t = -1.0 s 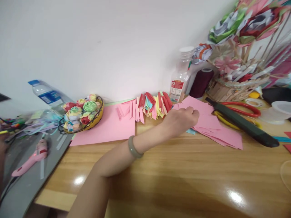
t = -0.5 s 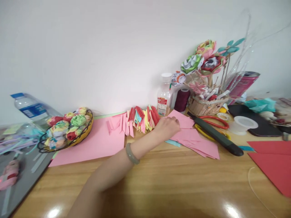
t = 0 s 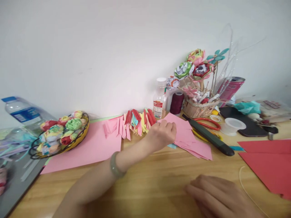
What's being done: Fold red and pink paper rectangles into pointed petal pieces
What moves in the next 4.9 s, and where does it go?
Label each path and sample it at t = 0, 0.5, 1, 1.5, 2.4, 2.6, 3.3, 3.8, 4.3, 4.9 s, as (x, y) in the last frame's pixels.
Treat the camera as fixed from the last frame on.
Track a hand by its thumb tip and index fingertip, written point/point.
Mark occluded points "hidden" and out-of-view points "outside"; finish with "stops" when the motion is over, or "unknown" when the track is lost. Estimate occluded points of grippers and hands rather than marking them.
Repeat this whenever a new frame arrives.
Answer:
small pink paper rectangle: (175, 125) (155, 165) (150, 160) (149, 160) (149, 159) (150, 158) (150, 157) (151, 158) (150, 156) (152, 155)
left hand: (169, 128)/(171, 125) (149, 171)/(150, 169) (145, 164)/(148, 165) (141, 162)/(142, 160) (139, 161)/(138, 162) (138, 159)/(139, 161) (139, 158)/(140, 163) (149, 164)/(147, 162) (147, 165)/(152, 158) (147, 168)/(154, 160)
right hand: (203, 198)/(185, 192) (170, 167)/(161, 164) (164, 160)/(160, 163) (161, 154)/(165, 161) (162, 156)/(164, 162) (163, 158)/(165, 163) (161, 154)/(161, 148) (159, 159)/(157, 153) (155, 179)/(155, 160) (159, 186)/(163, 156)

